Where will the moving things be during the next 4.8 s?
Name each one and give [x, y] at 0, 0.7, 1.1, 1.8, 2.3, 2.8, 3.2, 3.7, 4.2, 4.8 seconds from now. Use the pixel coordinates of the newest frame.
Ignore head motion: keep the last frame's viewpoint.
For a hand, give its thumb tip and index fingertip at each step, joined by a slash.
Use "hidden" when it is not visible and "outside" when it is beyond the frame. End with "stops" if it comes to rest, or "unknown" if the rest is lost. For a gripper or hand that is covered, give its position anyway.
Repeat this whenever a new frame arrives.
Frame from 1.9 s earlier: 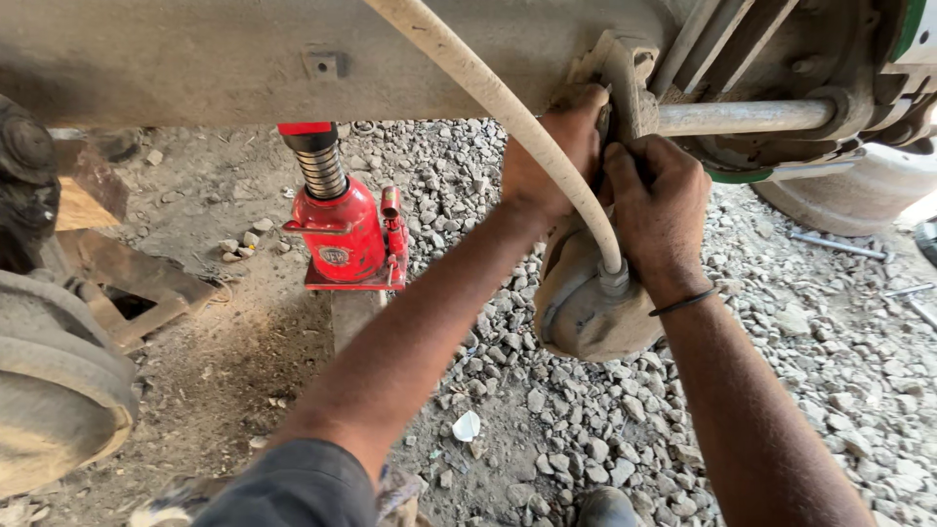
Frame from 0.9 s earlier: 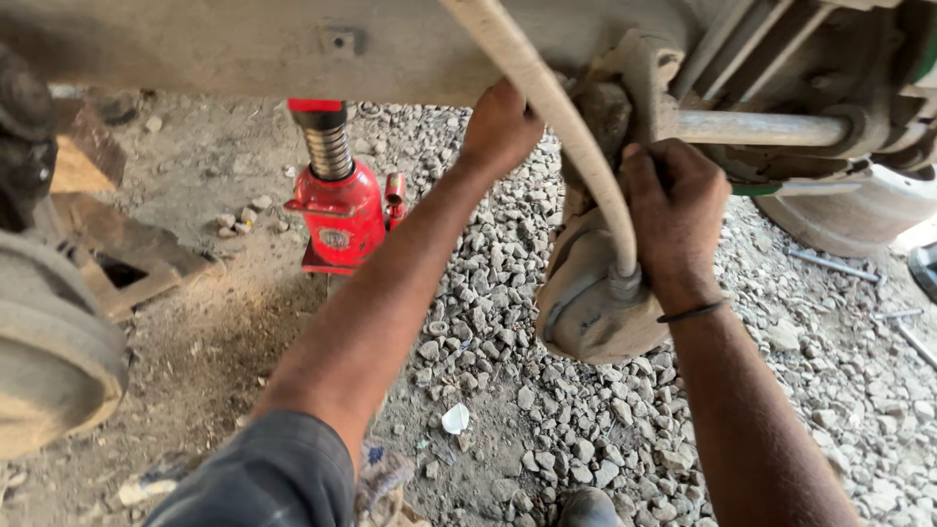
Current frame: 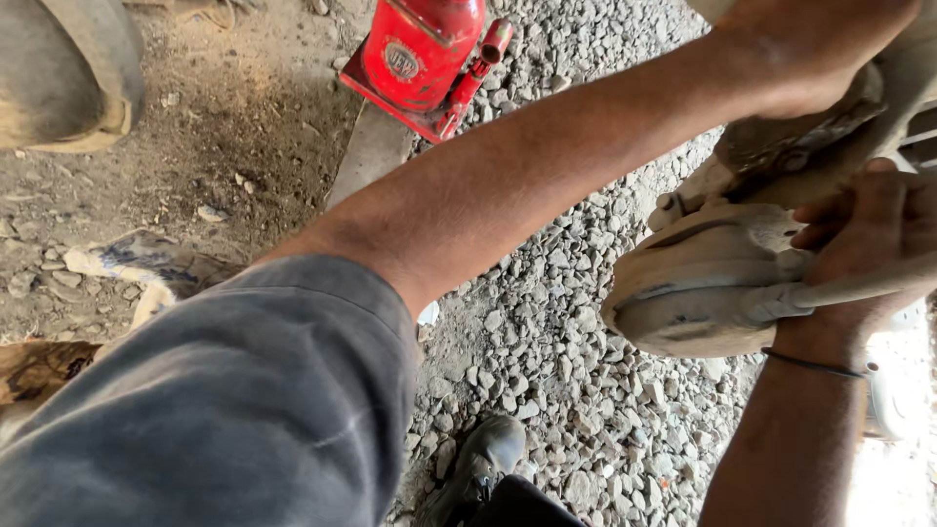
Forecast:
small metal wrench: hidden hidden hidden [745, 68] hidden hidden hidden hidden [834, 53] [748, 80]
left hand: outside [757, 124]/[774, 84] [782, 112]/[788, 85] [724, 81]/[760, 26] [784, 54]/[814, 30] [827, 50]/[813, 66] outside/[848, 2] [721, 65]/[736, 79] [826, 36]/[823, 40] [720, 79]/[739, 76]
right hand: [878, 170]/[845, 188] [910, 172]/[865, 187] [900, 181]/[863, 183] [913, 162]/[862, 187] [903, 175]/[872, 183] [901, 176]/[863, 184] [901, 172]/[866, 182] [897, 173]/[864, 184] [909, 169]/[868, 184] [904, 172]/[862, 189]

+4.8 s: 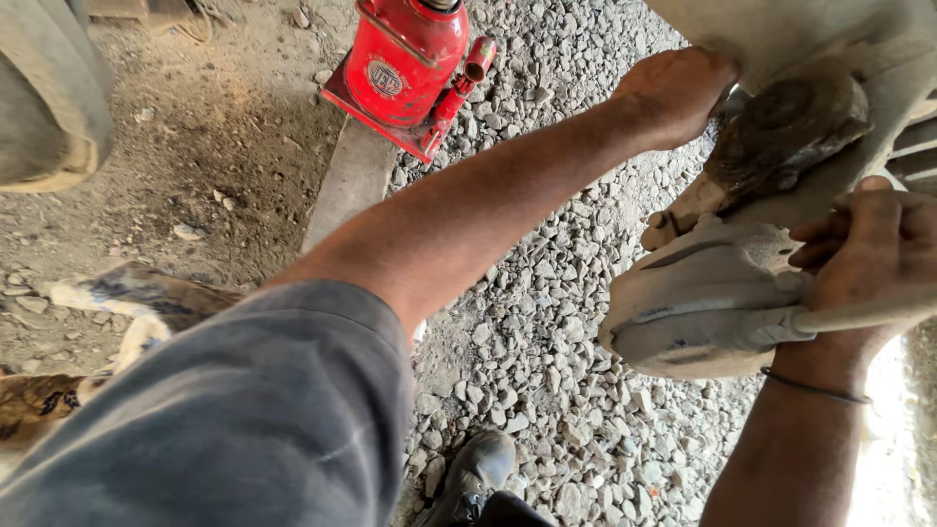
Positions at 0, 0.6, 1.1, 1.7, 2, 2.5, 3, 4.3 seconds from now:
small metal wrench: [726, 98] [681, 182] [691, 186] [715, 181] [663, 198] hidden hidden hidden
left hand: [700, 96]/[717, 93] [683, 159]/[685, 166] [686, 181]/[690, 183] [702, 161]/[725, 161] [654, 175]/[641, 177] [679, 170]/[681, 168] [684, 175]/[651, 180] [693, 175]/[674, 182]
right hand: [876, 191]/[837, 206] [875, 194]/[840, 206] [866, 199]/[827, 207] [858, 200]/[827, 214] [858, 198]/[829, 210] [835, 200]/[816, 213] [826, 188]/[801, 217] [838, 194]/[813, 216]

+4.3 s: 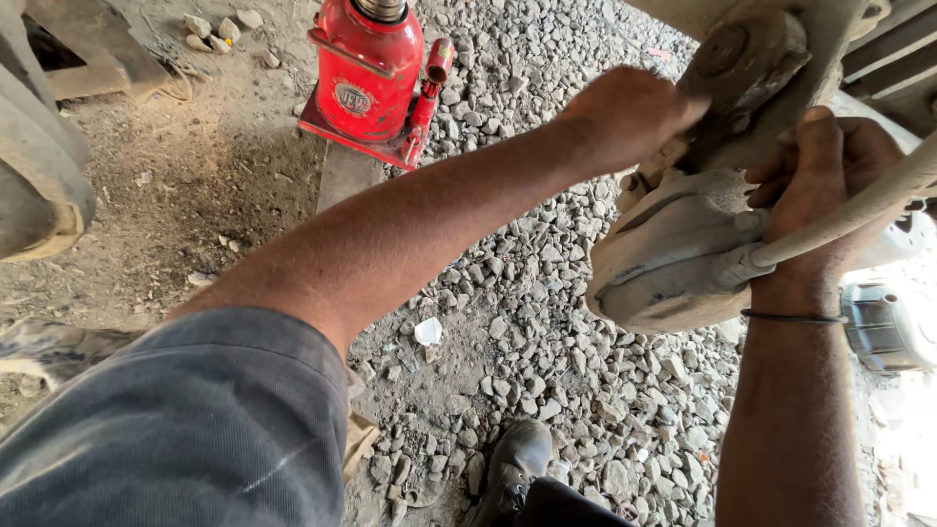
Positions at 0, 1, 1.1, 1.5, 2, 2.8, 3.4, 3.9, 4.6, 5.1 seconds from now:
right hand: [821, 118]/[801, 145] [851, 121]/[808, 149] [851, 121]/[809, 149] [850, 125]/[814, 153] [851, 130]/[819, 158] [860, 125]/[820, 149] [844, 120]/[813, 144] [840, 115]/[802, 145] stops

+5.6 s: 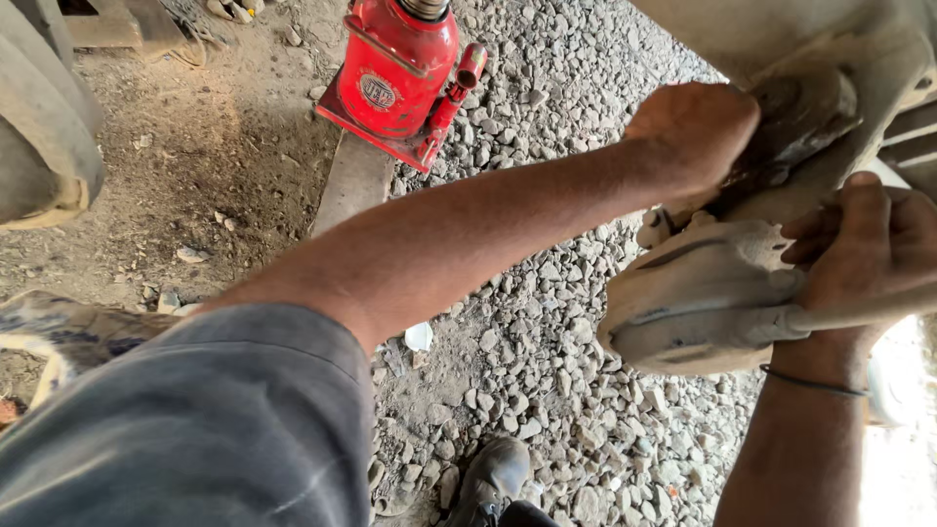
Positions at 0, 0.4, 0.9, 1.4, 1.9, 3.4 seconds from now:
small metal wrench: hidden hidden [841, 80] [702, 143] hidden hidden
left hand: [713, 140]/[712, 156] [758, 116]/[772, 98] [796, 101]/[818, 80] [654, 137]/[657, 148] [695, 167]/[697, 164] [713, 132]/[720, 113]
right hand: [871, 175]/[824, 201] [867, 181]/[835, 201] [884, 176]/[850, 198] [879, 176]/[851, 194] [885, 174]/[852, 197] [881, 203]/[852, 205]

